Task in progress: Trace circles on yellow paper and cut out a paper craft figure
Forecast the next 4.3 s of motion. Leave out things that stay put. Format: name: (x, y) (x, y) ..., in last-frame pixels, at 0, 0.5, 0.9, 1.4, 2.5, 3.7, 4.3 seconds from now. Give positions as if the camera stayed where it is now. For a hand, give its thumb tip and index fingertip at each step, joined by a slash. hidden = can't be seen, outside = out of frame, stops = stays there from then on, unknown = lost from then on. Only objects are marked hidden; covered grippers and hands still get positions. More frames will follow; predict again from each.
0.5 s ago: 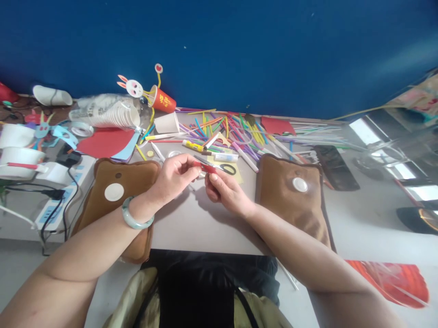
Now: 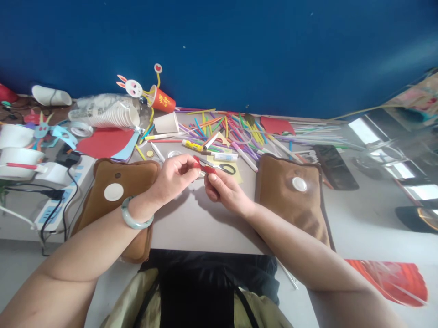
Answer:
small dark craft snips: (205, 171) (205, 172) (206, 173) (215, 169) (217, 164) (209, 170) (208, 170)
left hand: (202, 169)/(196, 174) (201, 170)/(197, 173) (202, 169)/(196, 173) (206, 180)/(203, 180) (209, 170)/(204, 176) (204, 170)/(200, 176) (204, 169)/(198, 174)
right hand: (209, 172)/(210, 185) (208, 172)/(210, 185) (208, 172)/(211, 185) (207, 175)/(210, 176) (213, 167)/(213, 176) (213, 169)/(210, 185) (211, 169)/(212, 186)

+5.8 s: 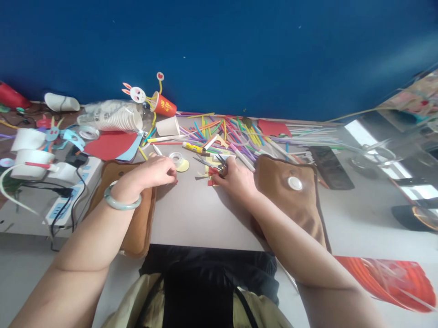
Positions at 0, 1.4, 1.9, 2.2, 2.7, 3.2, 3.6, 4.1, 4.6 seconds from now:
small dark craft snips: (222, 165) (223, 166) (228, 169) (235, 161) (233, 160) (229, 158) (220, 169) (228, 164) (207, 171)
red paper strip: (213, 171) (217, 173) (206, 179) (208, 173) (207, 176) (202, 159) (207, 160) (209, 163) (201, 154)
left hand: (175, 178)/(172, 181) (196, 176)/(199, 172) (203, 174)/(201, 177) (201, 170)/(200, 176) (206, 171)/(201, 179) (195, 159)/(190, 167) (199, 160)/(195, 169) (203, 167)/(199, 174) (197, 159)/(192, 168)
right hand: (216, 175)/(223, 169) (220, 176)/(222, 169) (205, 182)/(226, 172) (213, 171)/(232, 166) (211, 174)/(230, 167) (219, 155)/(217, 175) (206, 169)/(212, 179) (216, 162)/(218, 176) (208, 173)/(208, 191)

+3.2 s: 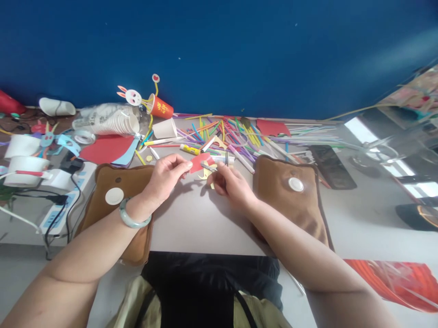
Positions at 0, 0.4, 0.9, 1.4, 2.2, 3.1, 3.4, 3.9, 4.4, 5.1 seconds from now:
small dark craft snips: (227, 161) (218, 172) (226, 167) (205, 175) stops
red paper strip: (199, 162) (204, 163) (207, 167) (198, 157) (203, 162) (205, 163) (204, 162) (206, 165) stops
left hand: (192, 163)/(187, 171) (196, 164)/(192, 173) (201, 171)/(196, 177) (194, 163)/(189, 172) (199, 168)/(196, 176) (198, 167)/(194, 173) (204, 172)/(202, 175) (202, 170)/(198, 180) (201, 173)/(198, 181) (204, 175)/(198, 179)
right hand: (216, 158)/(215, 178) (204, 173)/(210, 183) (213, 165)/(216, 179) (205, 177)/(206, 196) (207, 174)/(207, 193) (206, 175)/(208, 195) (207, 175)/(207, 195) (205, 176)/(207, 197) stops

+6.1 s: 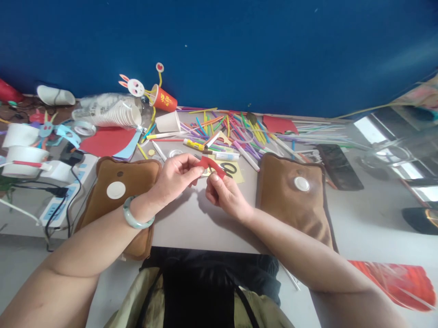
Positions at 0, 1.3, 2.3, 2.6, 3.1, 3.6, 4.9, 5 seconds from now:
red paper strip: (213, 166) (213, 170) (217, 174) (217, 174) (220, 177) (220, 175) hidden hidden

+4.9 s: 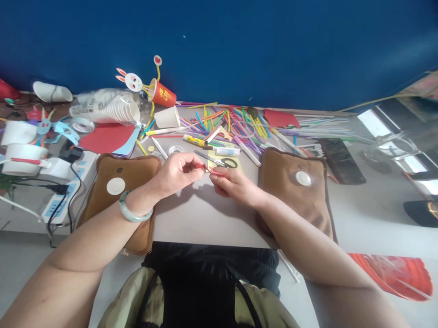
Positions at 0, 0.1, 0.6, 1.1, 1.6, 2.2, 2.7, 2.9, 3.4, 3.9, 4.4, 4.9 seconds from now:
small dark craft snips: (210, 170) (210, 171) (210, 171) (210, 171) (222, 167) (218, 174) (221, 164) (226, 163) (220, 164) (230, 156) (225, 160) (211, 165)
red paper strip: hidden hidden hidden hidden (226, 161) (216, 170) (199, 154) (194, 149) stops
small red paper cutout: (201, 167) (201, 167) (202, 169) (200, 170) (199, 163) (199, 165) (199, 167) (199, 167) (204, 173) (214, 161) (209, 164) (204, 159)
left hand: (205, 171)/(201, 174) (205, 172)/(202, 174) (205, 174)/(202, 177) (205, 174)/(200, 178) (206, 167)/(201, 169) (212, 174)/(208, 178) (186, 160)/(186, 162) (203, 170)/(200, 172) (206, 176)/(206, 177) (208, 169)/(207, 162) (212, 167)/(206, 172) (204, 161)/(202, 167)
right hand: (208, 172)/(219, 188) (208, 174)/(220, 187) (208, 175)/(221, 187) (208, 176)/(221, 187) (206, 175)/(220, 179) (212, 189)/(206, 188) (210, 176)/(209, 164) (208, 172)/(211, 166) (206, 171)/(213, 178) (218, 159)/(220, 165) (211, 164)/(215, 171) (216, 162)/(212, 181)

